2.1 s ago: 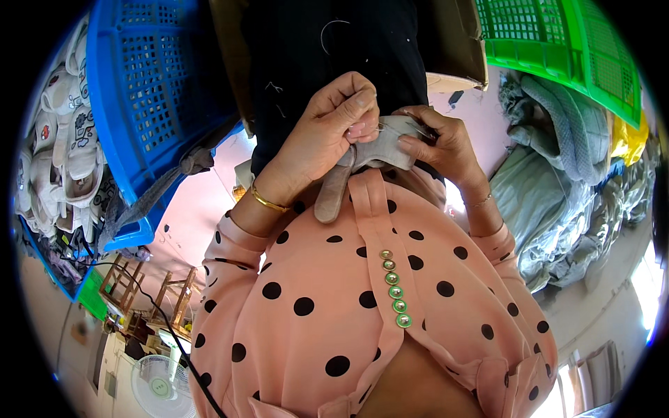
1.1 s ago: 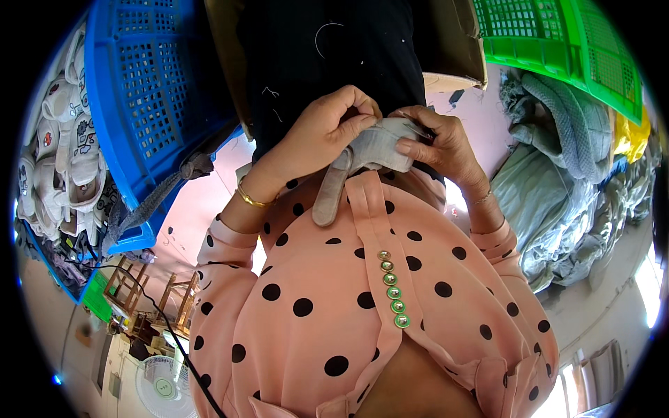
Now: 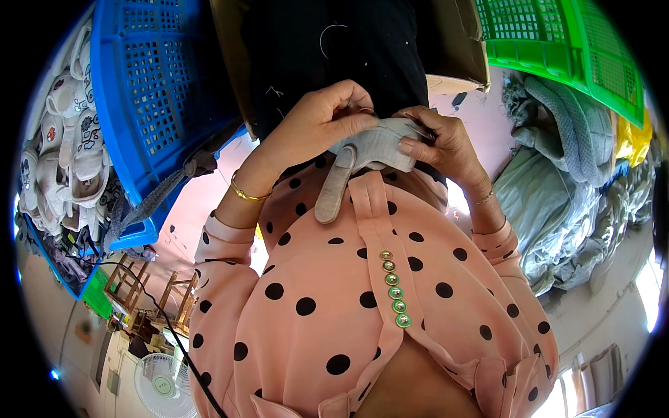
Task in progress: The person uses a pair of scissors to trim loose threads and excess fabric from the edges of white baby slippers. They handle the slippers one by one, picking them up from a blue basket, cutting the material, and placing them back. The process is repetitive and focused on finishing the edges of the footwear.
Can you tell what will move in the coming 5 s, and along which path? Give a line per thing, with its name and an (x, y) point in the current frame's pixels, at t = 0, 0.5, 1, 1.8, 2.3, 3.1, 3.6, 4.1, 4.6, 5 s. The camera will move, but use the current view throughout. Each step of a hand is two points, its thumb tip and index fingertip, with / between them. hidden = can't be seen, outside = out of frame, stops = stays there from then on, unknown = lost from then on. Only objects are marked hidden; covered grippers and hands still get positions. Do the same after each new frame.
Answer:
white baby slipper with strap and train print: (378, 144) (379, 144) (376, 150) (377, 147) (383, 150) (379, 155) (364, 144) stops
metal thread-snip scissors: (421, 131) (422, 131) (417, 135) (419, 134) (420, 135) (408, 129) (402, 116) (401, 146) (382, 164) (379, 163)
left hand: (370, 126)/(369, 115) (367, 118)/(366, 117) (375, 107)/(375, 113) (367, 116)/(361, 119) (383, 130)/(356, 141) (388, 108)/(369, 137) (309, 132)/(329, 100) (340, 178)/(339, 162) (347, 175)/(343, 168) (345, 170)/(343, 165)
right hand: (395, 149)/(399, 118) (395, 149)/(398, 119) (391, 154)/(395, 123) (393, 149)/(396, 122) (395, 149)/(402, 120) (407, 139)/(437, 136) (400, 125)/(430, 123) (391, 157)/(423, 148) (384, 175)/(411, 162) (383, 175)/(408, 163)

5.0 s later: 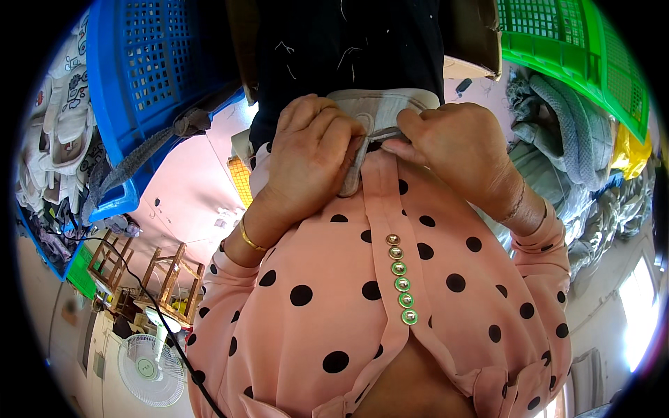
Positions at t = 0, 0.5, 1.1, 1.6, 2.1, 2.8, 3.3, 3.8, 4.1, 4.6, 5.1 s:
white baby slipper with strap and train print: (378, 113) (373, 110) (353, 47) (387, 76) (416, 119) (413, 121) (408, 121) (392, 115) (407, 120) (412, 128) (395, 120)
metal thread-snip scissors: (393, 133) (398, 117) (444, 109) (454, 94) (470, 65) (447, 90) (442, 84) (429, 63) (429, 71) (421, 84) (429, 84)
left hand: (354, 137)/(354, 131) (305, 147)/(321, 109) (392, 124)/(412, 107) (402, 119)/(400, 109) (424, 102)/(441, 91) (411, 76)/(409, 70) (405, 69)/(403, 68) (347, 42)/(349, 21) (395, 104)/(393, 97) (392, 107)/(396, 102) (389, 78)/(384, 81)
right hand: (396, 145)/(424, 135) (391, 128)/(419, 121) (401, 138)/(411, 112) (423, 107)/(411, 108) (443, 76)/(432, 85) (441, 105)/(474, 100) (443, 92)/(472, 90) (411, 73)/(409, 89) (411, 80)/(411, 99) (409, 99)/(414, 95) (415, 97)/(439, 83)

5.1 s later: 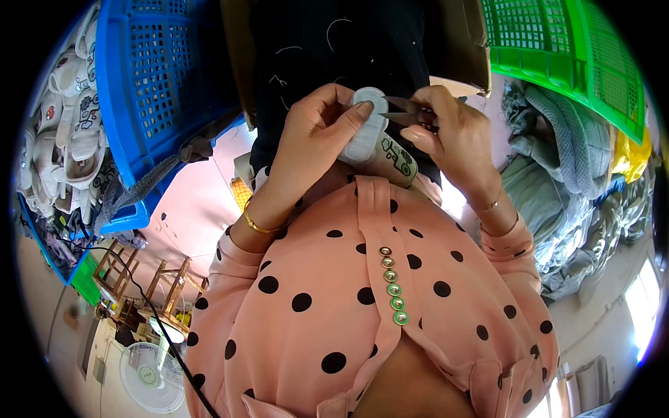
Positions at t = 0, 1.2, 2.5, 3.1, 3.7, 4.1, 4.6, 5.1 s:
metal thread-snip scissors: (408, 112) (404, 117) (402, 119) (399, 121) (400, 121) (401, 118) (397, 128) (397, 130)
left hand: (370, 109)/(366, 111) (361, 108)/(359, 112) (354, 107)/(351, 117) stops
right hand: (394, 126)/(419, 110) (403, 136)/(432, 128) (395, 135)/(432, 128) (392, 133)/(422, 125) (398, 137)/(435, 129) (394, 134)/(430, 128) (397, 146)/(429, 134) (396, 145)/(432, 138)

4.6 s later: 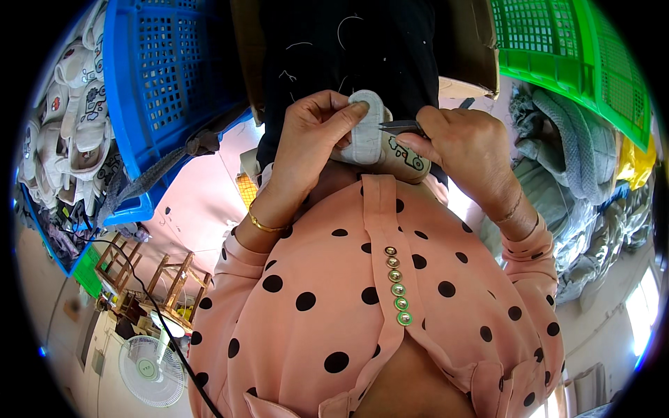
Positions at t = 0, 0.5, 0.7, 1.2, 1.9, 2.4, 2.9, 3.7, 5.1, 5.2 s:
white baby slipper with strap and train print: (379, 149) (379, 150) (378, 149) (371, 143) (379, 144) (377, 135) (382, 128) (332, 51) (371, 139) (367, 141)
metal thread-snip scissors: (406, 127) (405, 129) (407, 124) (401, 107) (393, 85) (405, 96) (411, 84) (442, 82) (429, 64) (421, 65)
left hand: (364, 106)/(361, 115) (364, 108)/(362, 117) (363, 109)/(362, 117) (365, 108)/(361, 118) (365, 132)/(368, 110) (354, 98)/(354, 103) (352, 137)/(354, 109) (352, 113)/(364, 112) (384, 105)/(378, 99) (379, 99)/(378, 94)
right hand: (405, 145)/(437, 134) (404, 144)/(440, 138) (402, 137)/(434, 126) (392, 103)/(413, 84) (378, 97)/(378, 119) (386, 101)/(391, 116) (390, 97)/(388, 110) (405, 111)/(398, 92) (409, 74)/(400, 82) (401, 75)/(396, 81)

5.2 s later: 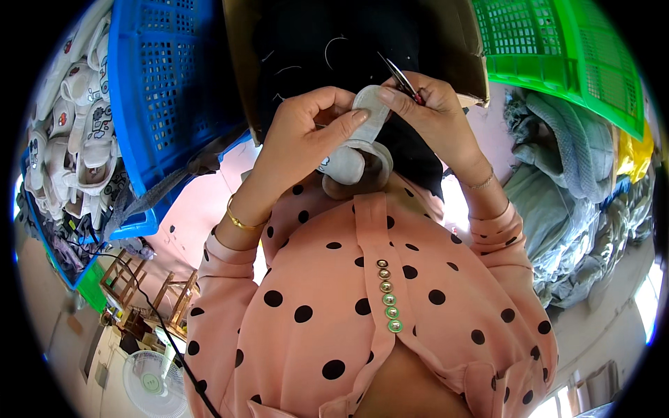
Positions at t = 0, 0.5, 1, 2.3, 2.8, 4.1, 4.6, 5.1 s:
white baby slipper with strap and train print: (355, 157) (351, 159) (348, 160) (347, 167) (348, 158) (340, 153) stops
metal thread-snip scissors: (402, 80) (391, 107) (373, 112) hidden (377, 81) (356, 99) (365, 101) (370, 83)
left hand: (363, 116)/(363, 111) (342, 107)/(344, 110) (332, 110)/(337, 115) (334, 121)/(338, 126) (343, 119)/(338, 99) (313, 90)/(321, 95) (305, 95)/(313, 97) (325, 111)/(324, 105)
right hand: (383, 91)/(380, 97) (378, 124)/(408, 105) (359, 126)/(380, 115) (384, 91)/(380, 103) (361, 98)/(359, 110) (351, 113)/(383, 102) (336, 104)/(349, 93) (346, 96)/(345, 98)

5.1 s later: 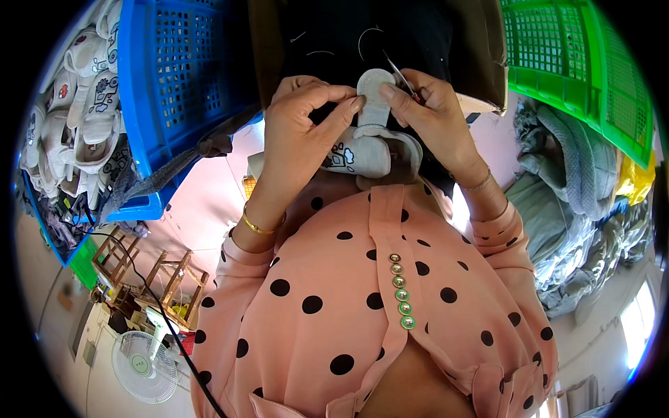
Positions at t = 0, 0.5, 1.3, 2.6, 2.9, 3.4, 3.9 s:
white baby slipper with strap and train print: (370, 148) (371, 147) (369, 156) (360, 159) (355, 161) stops
metal thread-snip scissors: (405, 80) (406, 71) (399, 108) (384, 99) (393, 139) (383, 143) (381, 142)
left hand: (355, 103)/(354, 96) (363, 100)/(367, 99) (356, 98)/(360, 102) (362, 133)/(359, 135) (361, 132)/(355, 134) stops
right hand: (380, 90)/(376, 91) (387, 83)/(384, 98) (388, 123)/(428, 118) (372, 120)/(370, 124) (383, 156)/(413, 139) (377, 155)/(409, 146) (376, 154)/(406, 143)

